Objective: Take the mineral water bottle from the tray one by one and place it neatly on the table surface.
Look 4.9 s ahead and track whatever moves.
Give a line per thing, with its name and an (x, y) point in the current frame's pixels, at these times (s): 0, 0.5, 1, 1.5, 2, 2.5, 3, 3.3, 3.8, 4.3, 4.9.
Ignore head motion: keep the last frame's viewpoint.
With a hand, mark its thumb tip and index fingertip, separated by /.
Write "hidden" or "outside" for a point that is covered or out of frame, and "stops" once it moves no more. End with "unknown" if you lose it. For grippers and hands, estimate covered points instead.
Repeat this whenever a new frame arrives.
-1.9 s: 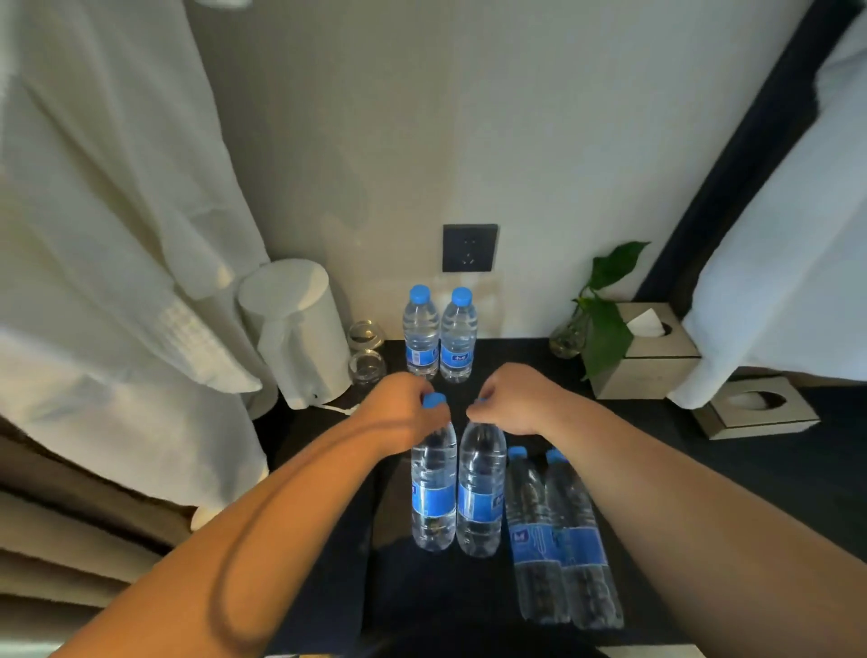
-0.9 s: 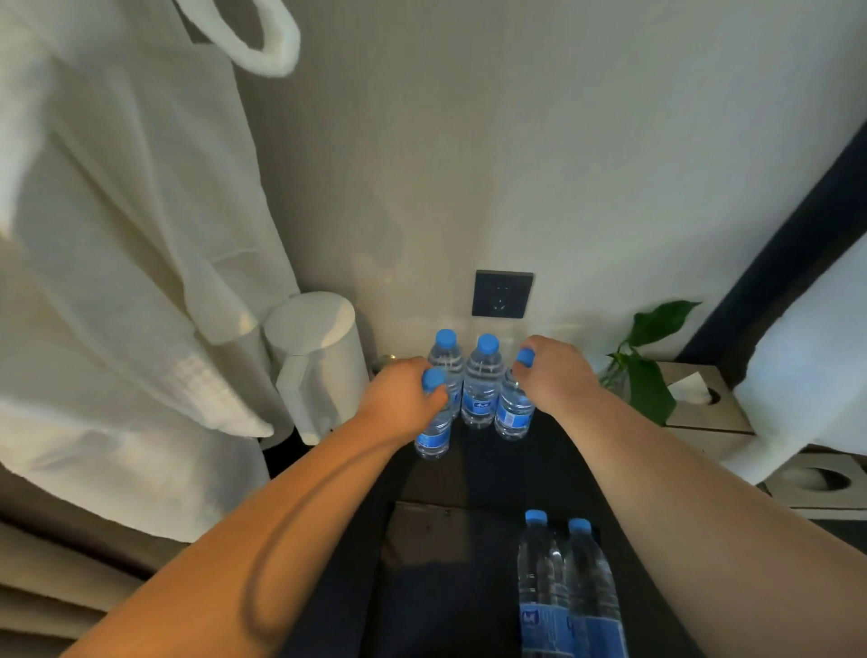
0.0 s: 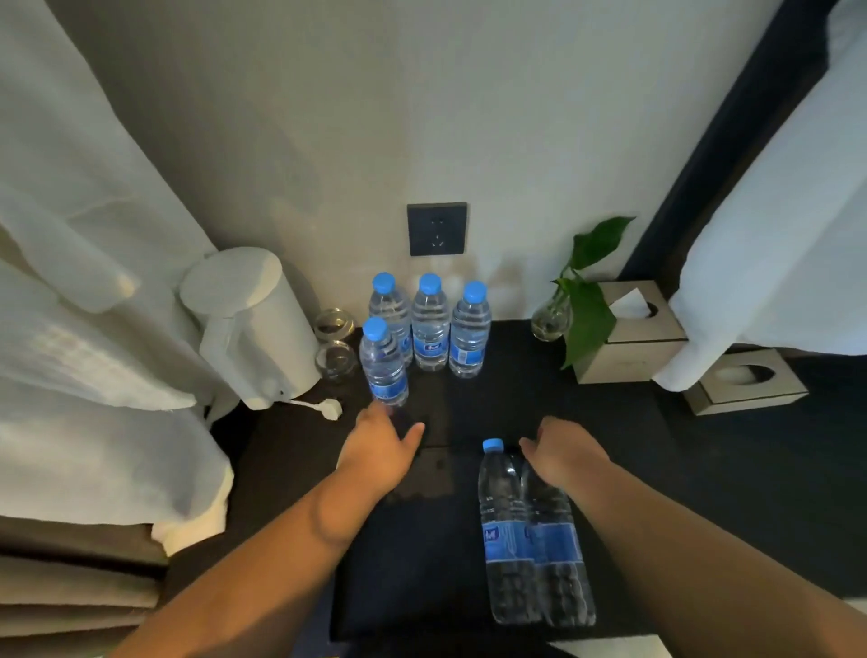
clear water bottle with blue cap and label: (507, 532) (501, 541) (478, 508) (441, 402) (436, 384) stops
clear water bottle with blue cap and label: (557, 540) (551, 539) (530, 492) (488, 395) (475, 381) stops
left hand: (419, 422)/(392, 416) (509, 447)/(488, 474) (486, 416)/(464, 444) (452, 342)/(430, 361) (446, 351)/(426, 354) (436, 321)/(422, 317) (399, 292)/(394, 275) (393, 280)/(392, 276) (388, 280)/(389, 275) (400, 277)/(384, 278) (400, 281)/(378, 282)
right hand: (521, 438)/(539, 432) (509, 451)/(539, 458) (502, 400)/(538, 420) (474, 332)/(506, 344) (461, 338)/(487, 345) (457, 304)/(478, 321) (418, 296)/(425, 274) (422, 279)/(423, 264) (430, 277)/(426, 273) (440, 280)/(426, 272) (440, 280)/(426, 268)

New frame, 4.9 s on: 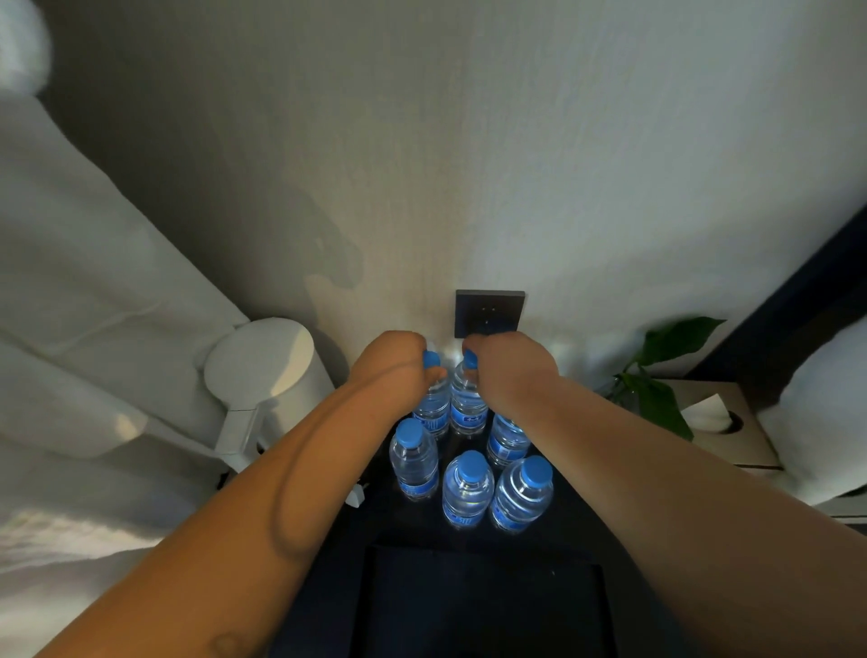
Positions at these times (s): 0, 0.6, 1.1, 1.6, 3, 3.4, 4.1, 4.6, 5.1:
clear water bottle with blue cap and label: (508, 438) (508, 438) (508, 438) (508, 438) (508, 438) (508, 438) (518, 418) (514, 398) (516, 401)
left hand: (440, 367)/(416, 363) (427, 368)/(430, 355) (429, 361)/(428, 354) (426, 364)/(422, 359) (430, 361)/(423, 359) (431, 361)/(424, 355) (467, 364)/(478, 341) (461, 361)/(480, 338) (460, 359)/(479, 334)
right hand: (485, 370)/(470, 353) (486, 369)/(470, 344) (478, 363)/(470, 336) (469, 362)/(477, 352) (462, 360)/(476, 337) (460, 365)/(477, 333) (514, 381)/(525, 371) (531, 370)/(521, 352) (532, 370)/(521, 349)

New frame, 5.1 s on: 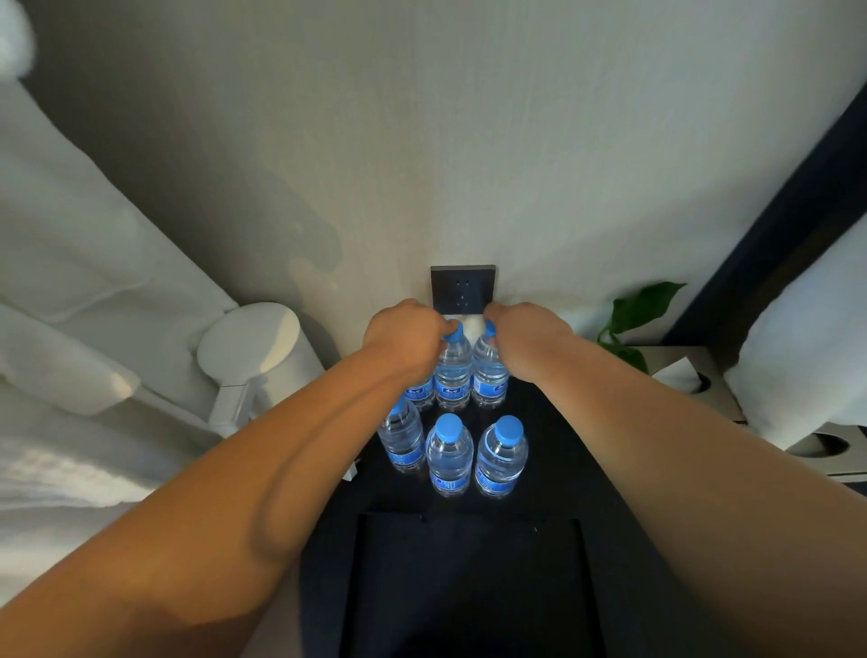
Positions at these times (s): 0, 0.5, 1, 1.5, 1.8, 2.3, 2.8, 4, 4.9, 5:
clear water bottle with blue cap and label: (402, 434) (402, 434) (402, 434) (402, 434) (402, 434) (402, 434) (402, 434) (409, 425) (413, 419) (412, 417)
clear water bottle with blue cap and label: (490, 369) (490, 370) (490, 373) (488, 369) (489, 370) (489, 373) (489, 371) (494, 341) stops
clear water bottle with blue cap and label: (450, 456) (450, 456) (450, 456) (450, 456) (450, 456) (450, 456) (450, 456) (447, 435) (452, 423) (451, 423)
clear water bottle with blue cap and label: (454, 369) (453, 369) (453, 370) (453, 368) (452, 369) (451, 371) (452, 369) (450, 344) stops
left hand: (438, 334)/(456, 310) (436, 334)/(457, 310) (436, 335)/(456, 310) (439, 335)/(456, 310) (438, 335)/(457, 312) (454, 327)/(452, 316) (459, 336)/(454, 315) (409, 398)/(397, 387) (412, 385)/(407, 373) (411, 384)/(407, 373)
right hand: (506, 340)/(496, 322) (496, 337)/(498, 321) (505, 345)/(496, 321) (485, 334)/(497, 318) (487, 333)/(501, 317) (487, 340)/(500, 319) (488, 337)/(497, 319) (434, 405)/(441, 386) (445, 388)/(452, 369) (446, 388)/(450, 370)

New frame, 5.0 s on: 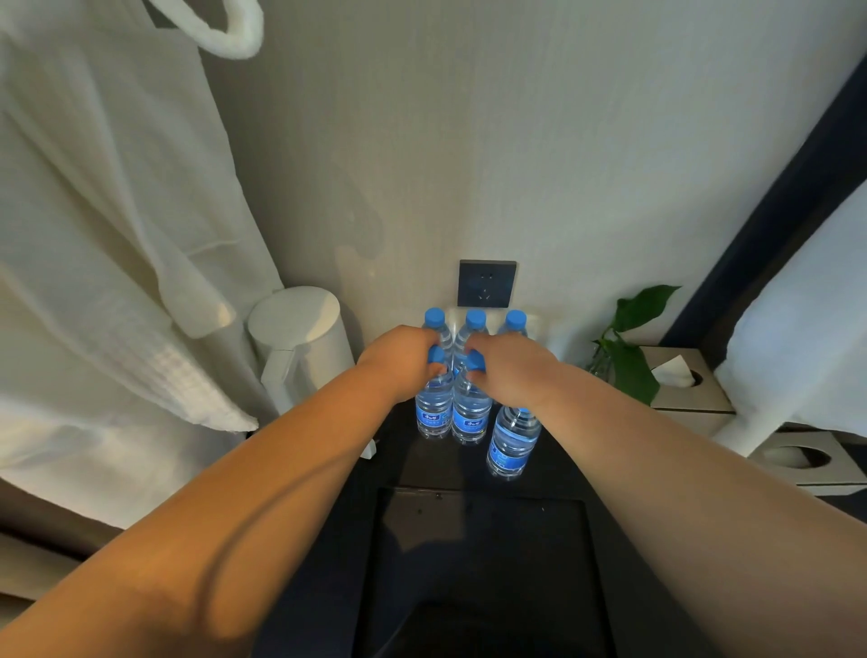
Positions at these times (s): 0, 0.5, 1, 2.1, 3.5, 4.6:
clear water bottle with blue cap and label: (433, 397) (434, 397) (435, 395) (434, 390) (441, 419) (441, 419)
clear water bottle with blue cap and label: (512, 440) (512, 440) (512, 440) (512, 440) (507, 406) (507, 399)
left hand: (439, 360)/(435, 351) (442, 361)/(436, 347) (442, 361)/(432, 350) (441, 353)/(431, 346) (451, 377)/(473, 340) (447, 379)/(472, 341)
right hand: (470, 366)/(473, 351) (479, 365)/(480, 346) (473, 361)/(483, 347) (472, 353)/(473, 330) (504, 370)/(517, 356) (520, 361)/(515, 338)

